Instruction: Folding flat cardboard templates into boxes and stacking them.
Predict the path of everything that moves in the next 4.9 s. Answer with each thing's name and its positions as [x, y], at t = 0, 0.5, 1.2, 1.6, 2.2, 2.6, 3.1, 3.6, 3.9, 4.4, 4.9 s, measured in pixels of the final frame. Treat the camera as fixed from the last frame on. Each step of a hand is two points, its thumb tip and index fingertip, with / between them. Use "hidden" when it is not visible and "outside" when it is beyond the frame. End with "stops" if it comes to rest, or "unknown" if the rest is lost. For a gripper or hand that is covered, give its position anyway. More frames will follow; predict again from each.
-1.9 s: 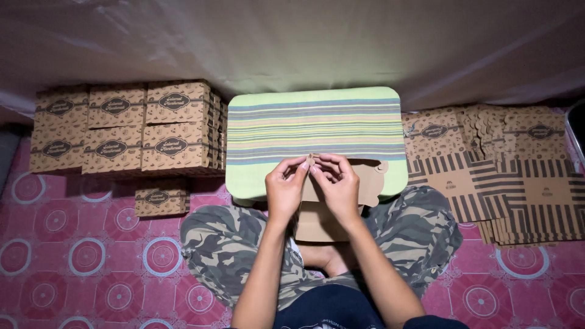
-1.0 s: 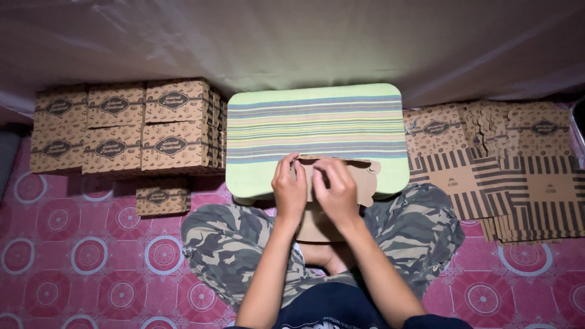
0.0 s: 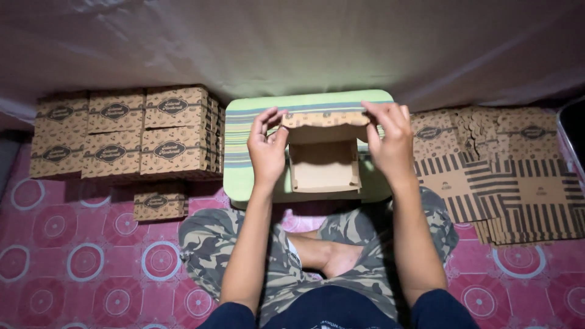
brown printed cardboard box: [324, 154] [323, 160] [322, 159] [323, 157] [322, 158] [324, 160] [313, 170] [197, 200] [156, 210] [131, 209] [148, 207]
left hand: [287, 128]/[276, 107] [290, 186]/[296, 170] [292, 186]/[298, 172] [299, 175]/[296, 161] [309, 176]/[289, 159] [309, 179]/[290, 160] [315, 190]/[276, 181] [196, 222]/[168, 236] [146, 230]/[144, 241] [119, 225]/[121, 230] [134, 216]/[134, 225]
right hand: [370, 123]/[361, 104] [358, 178]/[353, 168] [362, 177]/[356, 166] [358, 175]/[363, 155] [351, 171]/[357, 156] [351, 175]/[359, 158] [341, 190]/[354, 170] [321, 192]/[332, 174] [325, 191]/[330, 175] [338, 185]/[340, 172] [336, 185]/[336, 174]

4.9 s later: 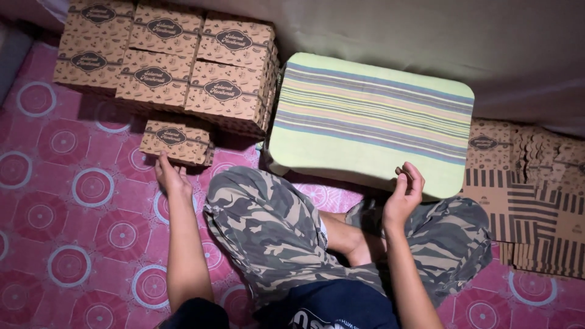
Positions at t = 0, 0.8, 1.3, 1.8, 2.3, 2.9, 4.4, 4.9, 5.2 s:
brown printed cardboard box: [175, 141] [177, 140] [129, 136] [123, 125] [142, 136] [154, 120] stops
flat printed cardboard box template: [485, 178] [485, 178] [485, 178] [485, 178] [485, 178] [485, 178] [456, 165] stops
left hand: [159, 148]/[154, 156] [161, 148]/[160, 157] [109, 144]/[114, 156] [104, 141]/[109, 152] [125, 141]/[126, 147] [166, 91]/[148, 77] [367, 126]/[366, 104] stops
right hand: [402, 174]/[405, 163] [402, 174]/[401, 165] [400, 171]/[399, 162] [396, 168]/[392, 161] [391, 163]/[389, 157] [394, 166]/[394, 158] [486, 167]/[501, 160] [478, 160]/[496, 151] [475, 160]/[497, 150]

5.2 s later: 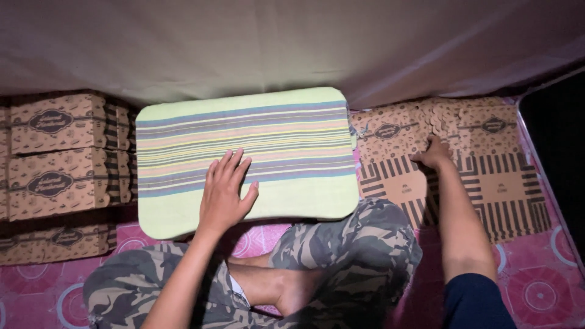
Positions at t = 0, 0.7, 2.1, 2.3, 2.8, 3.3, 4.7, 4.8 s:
flat printed cardboard box template: [395, 165] [396, 166] [399, 164] [410, 164] [431, 177] [459, 187] [493, 195] [490, 197]
left hand: [256, 185]/[250, 160] [257, 185]/[251, 160] [258, 184]/[251, 160] [259, 186]/[252, 161] [260, 187]/[255, 163] [267, 183]/[263, 164] [414, 192]/[423, 191] [413, 193]/[413, 180]
right hand: [410, 157]/[428, 139] [411, 160]/[431, 142] [427, 150]/[434, 146] [440, 145]/[444, 143] [474, 165]/[473, 159] [526, 182]/[527, 172] [572, 171]/[578, 154] [569, 173]/[574, 158]

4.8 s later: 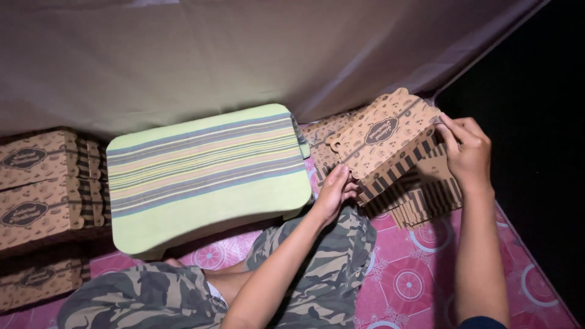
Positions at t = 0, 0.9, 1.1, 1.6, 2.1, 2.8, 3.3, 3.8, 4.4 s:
flat printed cardboard box template: [395, 157] [373, 147] [374, 147] [520, 174] [500, 194] [353, 157] [219, 177] [225, 168] [228, 173]
flat printed cardboard box template: hidden hidden [357, 152] [402, 144] [356, 165] [352, 164] stops
left hand: [346, 170]/[348, 162] [364, 174]/[367, 167] [357, 170]/[362, 161] [350, 144]/[359, 140] [325, 156]/[306, 153] [254, 208]/[249, 184] [155, 209]/[142, 182] [197, 173]/[171, 160] [191, 157]/[167, 142]
right hand: [443, 128]/[442, 116] [347, 184]/[378, 130] [378, 162]/[380, 143] [571, 209]/outside outside [433, 178]/[430, 160] [276, 182]/[296, 165] [268, 185]/[291, 161] [262, 188]/[273, 165]

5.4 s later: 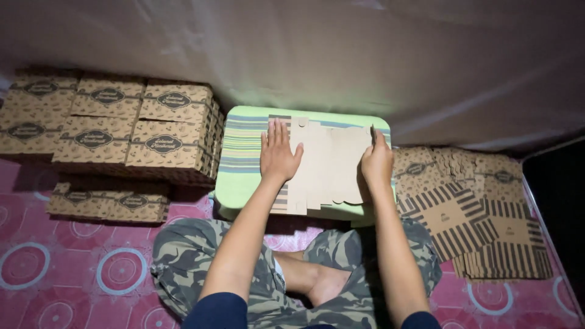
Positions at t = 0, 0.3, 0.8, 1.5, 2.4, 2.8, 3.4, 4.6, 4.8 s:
flat printed cardboard box template: [322, 165] [306, 164] [304, 164] [301, 165] [309, 165] [292, 157] [283, 151] [325, 160] [324, 162]
left hand: [302, 144]/[283, 125] [301, 145]/[284, 125] [293, 145]/[285, 124] [286, 147]/[286, 123] [303, 142]/[287, 122] [274, 146]/[282, 106] [280, 162]/[277, 134] [301, 214]/[293, 172] [281, 215]/[293, 183]
right hand: [372, 148]/[376, 132] [317, 155]/[318, 141] [309, 174]/[323, 157] [306, 156]/[328, 142] [314, 185]/[318, 184] [291, 196]/[300, 175] [304, 133]/[307, 119] [336, 175]/[340, 180] [338, 174]/[343, 179]

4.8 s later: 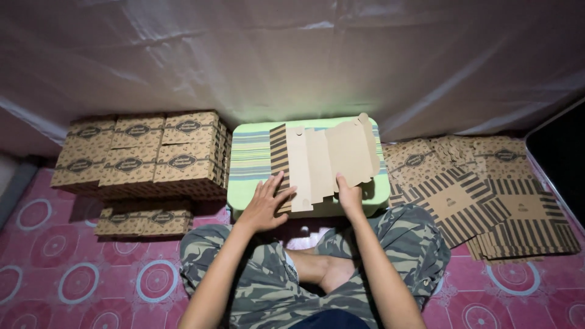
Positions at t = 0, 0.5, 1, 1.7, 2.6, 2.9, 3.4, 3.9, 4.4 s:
left hand: [288, 217]/[295, 187] [273, 206]/[269, 196] [271, 201]/[278, 188] [283, 187]/[273, 176] [290, 190]/[274, 183] [288, 190]/[275, 182] [322, 195]/[313, 187] [325, 189]/[312, 185] [327, 188]/[322, 186]
right hand: [336, 175]/[344, 182] [356, 176]/[369, 178] [333, 194]/[339, 176] [312, 202]/[307, 180] [301, 193]/[310, 166] [316, 191]/[323, 163] [338, 190]/[340, 163] [346, 192]/[350, 163] [357, 188]/[359, 167]

